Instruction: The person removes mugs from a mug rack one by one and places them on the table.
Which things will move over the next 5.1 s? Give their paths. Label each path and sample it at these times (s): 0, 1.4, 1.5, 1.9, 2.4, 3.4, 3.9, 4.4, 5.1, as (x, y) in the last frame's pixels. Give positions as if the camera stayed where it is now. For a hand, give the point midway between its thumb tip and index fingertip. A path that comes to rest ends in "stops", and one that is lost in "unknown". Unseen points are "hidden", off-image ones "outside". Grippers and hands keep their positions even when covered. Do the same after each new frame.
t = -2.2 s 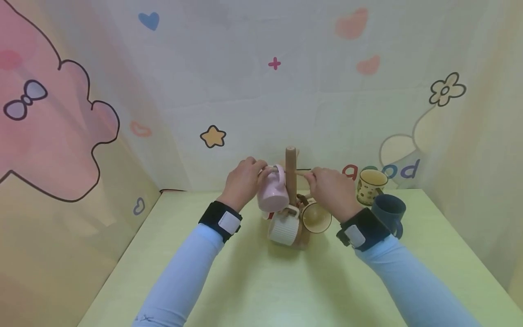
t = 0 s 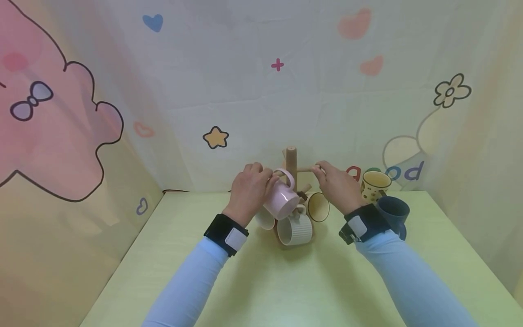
pink mug: (280, 198) (276, 195) (276, 195) (276, 195) (276, 195) (275, 195) (276, 195) (275, 194) (264, 192)
left hand: (278, 177) (257, 188) (257, 189) (260, 194) (266, 195) (272, 194) (275, 191) (275, 191) (265, 190)
right hand: (314, 170) (327, 197) (326, 201) (325, 213) (325, 219) (328, 228) stops

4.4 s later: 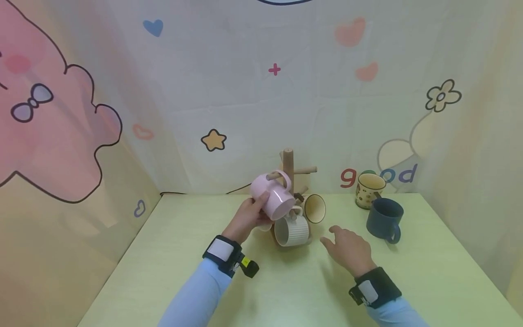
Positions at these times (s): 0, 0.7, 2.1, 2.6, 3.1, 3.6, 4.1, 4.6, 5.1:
pink mug: (272, 195) (261, 194) (264, 218) (284, 226) (290, 225) (308, 218) (344, 218) (369, 233) (391, 246)
left hand: (272, 192) (262, 191) (264, 213) (282, 224) (289, 222) (279, 215) (248, 227) stops
right hand: (326, 232) (327, 231) (307, 234) (300, 236) (305, 234) (323, 228) (354, 229) (377, 241) (398, 254)

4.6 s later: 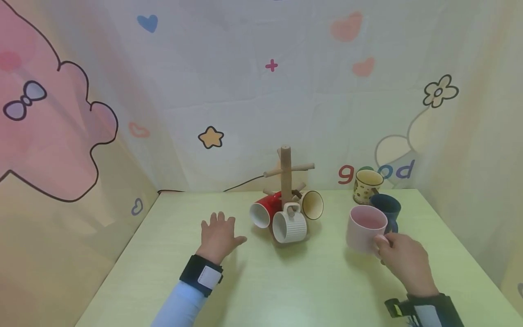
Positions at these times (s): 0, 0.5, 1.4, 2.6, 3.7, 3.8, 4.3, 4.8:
pink mug: (366, 229) (388, 242) (399, 250) stops
left hand: (245, 227) (246, 227) (250, 229) (248, 226) (257, 200) (259, 196) (269, 189) (272, 193)
right hand: (374, 237) (395, 250) (406, 266) (391, 230) (330, 224) (321, 223) (294, 216) (292, 217)

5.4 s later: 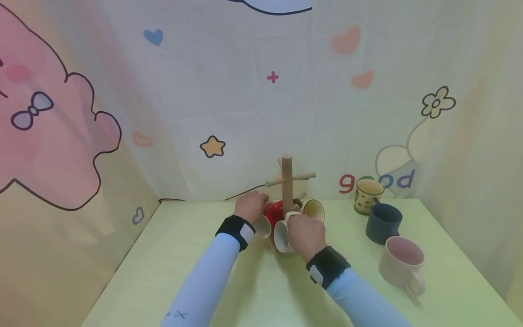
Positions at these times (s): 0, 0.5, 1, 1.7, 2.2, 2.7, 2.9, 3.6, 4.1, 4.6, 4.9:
cream patterned mug with brown rim: (313, 210) (306, 200) (301, 197) (286, 199) (276, 201) (273, 201) stops
white ribbed mug: (285, 235) (293, 231) (297, 229) (300, 225) (302, 223) (301, 219) stops
red mug with white inside: (270, 218) (270, 225) (273, 228) (277, 232) (280, 233) (283, 234) stops
left hand: (272, 203) (270, 206) (270, 209) (273, 214) (276, 215) (277, 218) stops
right hand: (294, 225) (301, 221) (307, 218) (307, 210) (308, 209) (308, 208) (308, 206) stops

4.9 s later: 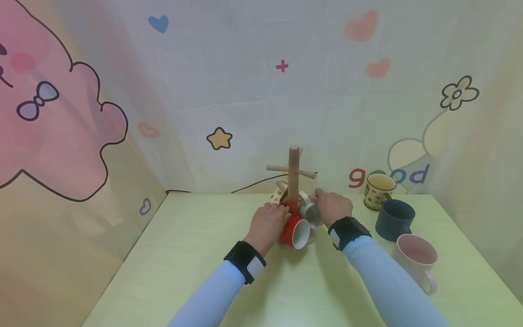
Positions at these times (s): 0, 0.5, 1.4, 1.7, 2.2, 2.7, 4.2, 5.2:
cream patterned mug with brown rim: (278, 195) (277, 195) (278, 200) (278, 200) (275, 200) (273, 206) (269, 214) (269, 215)
white ribbed mug: (310, 212) (310, 212) (317, 211) (318, 211) (315, 205) (307, 196) (280, 191) (280, 194)
red mug with white inside: (294, 230) (295, 229) (281, 225) (281, 225) (284, 226) (294, 225) (301, 219) (308, 218)
left hand: (289, 213) (288, 213) (284, 185) (284, 188) (279, 189) (274, 193) (261, 202) (273, 208)
right hand: (315, 199) (315, 198) (286, 216) (288, 220) (291, 218) (301, 217) (312, 211) (321, 245)

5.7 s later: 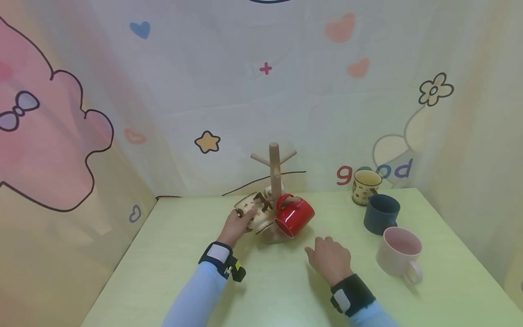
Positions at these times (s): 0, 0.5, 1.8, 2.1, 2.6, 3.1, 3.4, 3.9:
cream patterned mug with brown rim: (255, 213) (243, 220) (280, 245) (283, 243) (305, 222) (341, 192) stops
left hand: (256, 208) (247, 212) (281, 235) (284, 233) (264, 232) (248, 243) stops
right hand: (314, 247) (311, 245) (291, 252) (294, 249) (316, 227) (346, 201) (344, 204) (341, 201)

